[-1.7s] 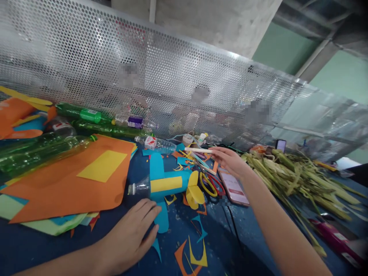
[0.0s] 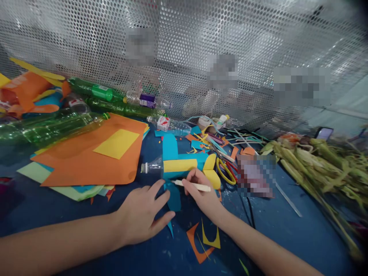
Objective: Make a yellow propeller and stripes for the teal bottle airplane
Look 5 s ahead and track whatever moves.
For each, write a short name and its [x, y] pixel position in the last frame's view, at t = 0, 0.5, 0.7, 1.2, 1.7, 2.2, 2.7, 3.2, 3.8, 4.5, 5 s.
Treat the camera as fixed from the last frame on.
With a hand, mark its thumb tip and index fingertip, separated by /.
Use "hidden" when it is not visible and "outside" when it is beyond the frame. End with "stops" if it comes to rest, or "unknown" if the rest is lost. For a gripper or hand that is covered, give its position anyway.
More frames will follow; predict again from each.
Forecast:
cream marker pen: [193, 186] [189, 187] [189, 187] [196, 187] [194, 194] [191, 193] [190, 188] [191, 187] [199, 194] stops
right hand: [184, 178]/[191, 182] [180, 180]/[188, 186] [180, 180]/[189, 187] [188, 179]/[197, 187] [184, 186]/[194, 193] [182, 185]/[192, 192] [181, 181]/[189, 187] [182, 181]/[191, 187] [191, 188]/[200, 193] stops

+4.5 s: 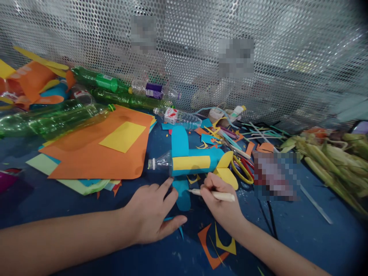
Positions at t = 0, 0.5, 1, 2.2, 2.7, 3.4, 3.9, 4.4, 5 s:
cream marker pen: [213, 195] [213, 194] [201, 191] [199, 187] [205, 184] [200, 187] stops
right hand: [203, 187]/[214, 194] [202, 187]/[214, 194] [190, 183]/[201, 190] [188, 181]/[198, 187] [194, 176]/[202, 185] [190, 180]/[197, 186] stops

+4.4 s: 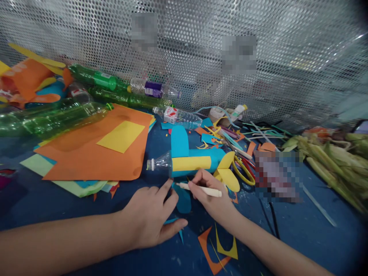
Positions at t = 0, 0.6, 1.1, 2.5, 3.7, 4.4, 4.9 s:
right hand: [190, 183]/[197, 189] [191, 183]/[200, 189] [193, 183]/[201, 188] [191, 180]/[200, 188] [191, 181]/[199, 188] [192, 181]/[199, 187] [196, 178]/[202, 186]

